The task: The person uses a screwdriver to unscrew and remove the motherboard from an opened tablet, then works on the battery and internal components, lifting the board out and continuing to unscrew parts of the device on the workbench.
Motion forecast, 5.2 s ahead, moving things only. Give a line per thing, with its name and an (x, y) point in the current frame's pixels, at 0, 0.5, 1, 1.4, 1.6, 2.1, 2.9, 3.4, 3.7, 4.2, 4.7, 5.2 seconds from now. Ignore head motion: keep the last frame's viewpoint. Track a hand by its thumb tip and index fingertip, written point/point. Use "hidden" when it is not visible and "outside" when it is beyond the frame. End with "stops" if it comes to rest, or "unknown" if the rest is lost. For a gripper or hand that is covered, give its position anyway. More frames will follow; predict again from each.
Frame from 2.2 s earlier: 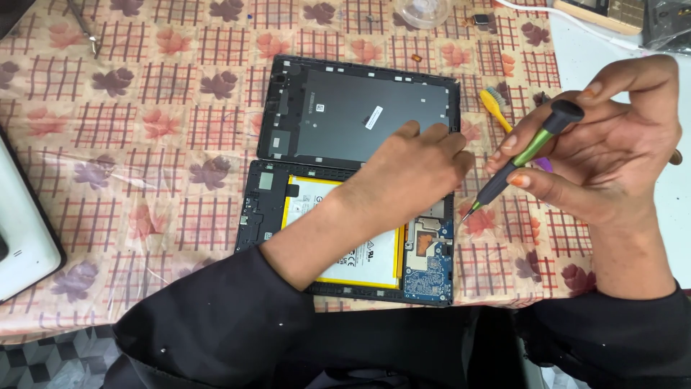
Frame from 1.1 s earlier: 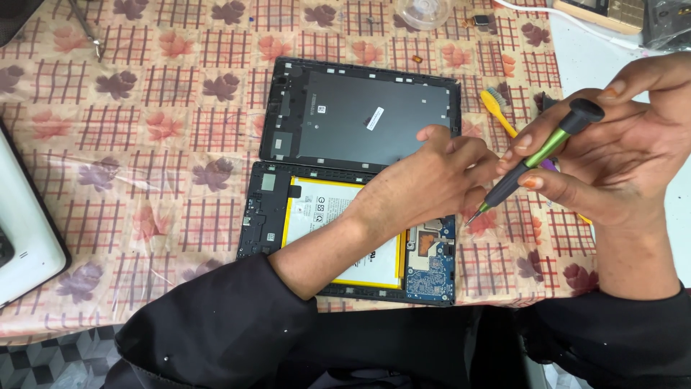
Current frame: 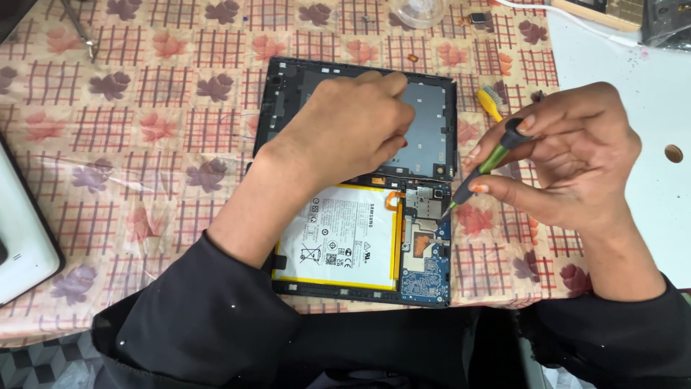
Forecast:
green and black screwdriver: (485, 169) (478, 181) (445, 177) (486, 179) (512, 170) (554, 141) (541, 127) (530, 119) (512, 118) (500, 111) (547, 100) (497, 115)
left hand: (403, 139)/(397, 132) (375, 132)/(405, 123) (388, 158)/(398, 153) (428, 177)/(433, 170) (455, 177)/(460, 170) (490, 173)/(489, 168) (485, 164)/(484, 155) (476, 157)/(479, 150) (463, 156)/(465, 149) (457, 163)/(455, 154) (454, 131)/(452, 121) (401, 83)/(416, 78)
right hand: (487, 170)/(530, 118) (484, 185)/(527, 133) (425, 197)/(476, 141) (487, 185)/(513, 142) (524, 180)/(556, 141) (541, 163)/(593, 108) (537, 144)/(586, 90) (527, 141)/(572, 87) (516, 138)/(558, 82) (501, 126)/(546, 71) (536, 104)/(600, 32) (492, 132)/(543, 73)

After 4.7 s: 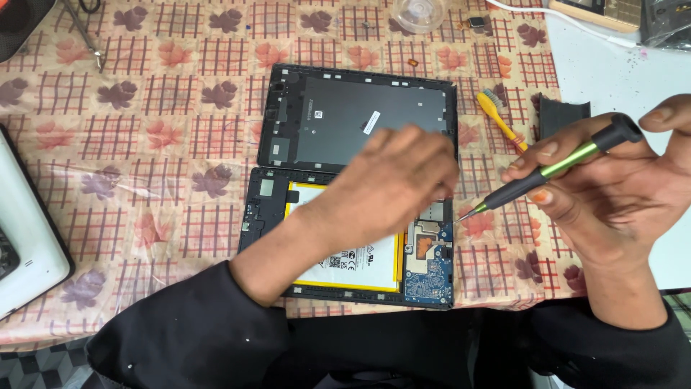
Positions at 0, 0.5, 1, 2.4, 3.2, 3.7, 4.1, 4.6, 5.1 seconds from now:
green and black screwdriver: (548, 172) (491, 187) (505, 195) (655, 215) outside (688, 190) (686, 186) (679, 175) (672, 172)
left hand: (444, 194)/(443, 181) (385, 139)/(401, 135) (443, 210)/(447, 200) (572, 225)/(578, 210) (594, 217)/(596, 199) (593, 207)/(594, 191) (595, 199)/(598, 184) (588, 200)/(594, 202) (581, 204)/(586, 205)
right hand: (536, 174)/(610, 103) (486, 203)/(543, 147) (496, 211)/(555, 156) (635, 230)/outside (681, 219)/outside (683, 204)/outside (682, 201)/outside (673, 193)/outside (660, 191)/outside

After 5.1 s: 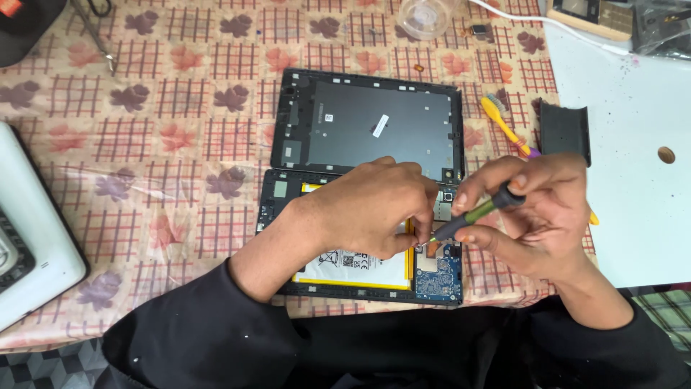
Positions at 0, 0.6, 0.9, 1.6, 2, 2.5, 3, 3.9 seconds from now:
green and black screwdriver: (473, 216) (487, 210) (505, 197) (512, 187) (518, 166) (502, 160) (532, 161) (524, 155)
left hand: (410, 245)/(414, 246) (420, 251)/(411, 241) (411, 242)/(399, 237) (414, 241)/(404, 235) (404, 154)/(398, 146) (394, 111)/(384, 102) (405, 182)/(406, 141) (383, 253)/(414, 157)
right hand: (471, 235)/(516, 180) (488, 221)/(543, 174) (506, 206)/(575, 156) (513, 194)/(584, 146) (518, 172)/(595, 127) (503, 166)/(569, 121) (520, 161)/(601, 119) (514, 154)/(587, 129)

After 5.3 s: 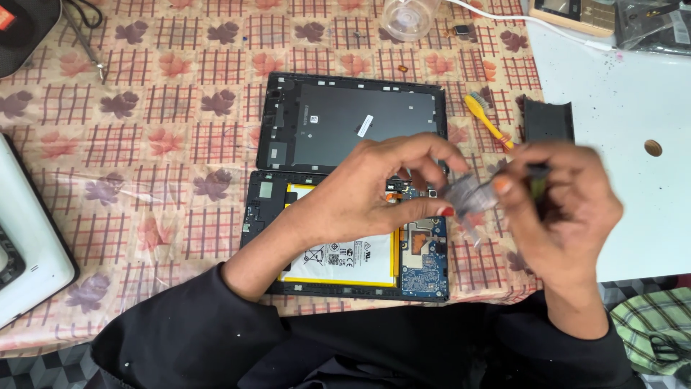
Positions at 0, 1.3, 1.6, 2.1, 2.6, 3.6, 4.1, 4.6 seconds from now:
green and black screwdriver: (537, 189) (494, 190) (493, 191) (485, 203) (480, 199) (475, 193) (472, 194) (474, 199)
silver and black board shield plate: (471, 197) (481, 150) stops
left hand: (445, 207)/(458, 172) (416, 183)/(418, 177) (418, 186)/(418, 179) (418, 196)/(422, 187) (425, 217)/(429, 211) (421, 219)/(426, 214) (420, 230)/(423, 219) (422, 235)/(423, 220)
right hand: (504, 170)/(527, 148) (504, 182)/(552, 155) (504, 187)/(551, 159) (497, 203)/(537, 172) (479, 209)/(526, 168) (472, 210)/(520, 165) (469, 208)/(521, 167) (468, 212)/(519, 172)

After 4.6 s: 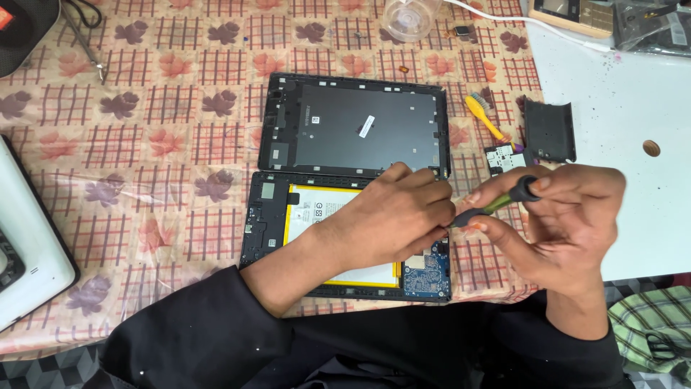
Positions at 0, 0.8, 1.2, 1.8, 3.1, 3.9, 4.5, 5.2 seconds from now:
green and black screwdriver: (492, 205) (495, 215) (486, 218) (479, 224) (471, 228) (462, 222) (504, 211) (503, 211)
left hand: (436, 240)/(437, 225) (410, 145)/(414, 139) (416, 155)/(420, 151) (417, 169)/(422, 163) (420, 247)/(427, 235) (418, 256)/(421, 240) (424, 252)/(418, 244) (398, 141)/(395, 137)
right hand: (485, 218)/(539, 180) (497, 228)/(550, 183) (481, 233)/(530, 187) (476, 245)/(516, 198) (469, 252)/(509, 203) (455, 242)/(507, 193) (500, 216)/(572, 171) (492, 222)/(570, 175)

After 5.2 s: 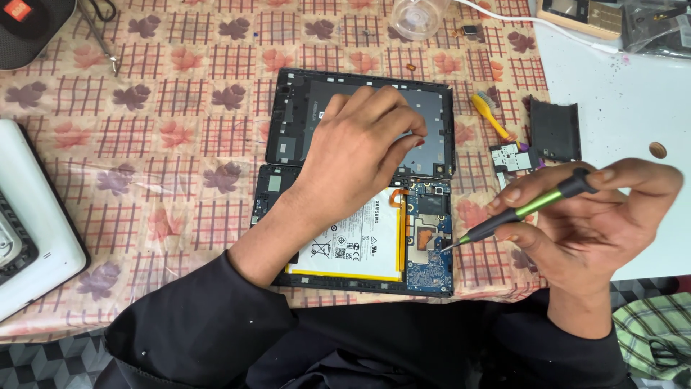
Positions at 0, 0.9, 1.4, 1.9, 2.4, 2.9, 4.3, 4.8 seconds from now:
green and black screwdriver: (521, 212) (465, 245) (483, 253) (483, 243) (480, 246) (476, 237) (527, 249) (492, 262)
left hand: (417, 141)/(415, 138) (430, 168)/(434, 162) (445, 207)/(449, 195) (432, 241)/(440, 222) (414, 248)/(420, 246) (409, 249)/(416, 247) (400, 152)/(408, 145) (411, 159)/(423, 151)
right hand: (510, 223)/(590, 178) (448, 263)/(499, 220) (476, 276)/(525, 230) (476, 259)/(534, 218) (472, 255)/(527, 218) (462, 261)/(523, 211) (494, 273)/(579, 211) (465, 293)/(514, 242)

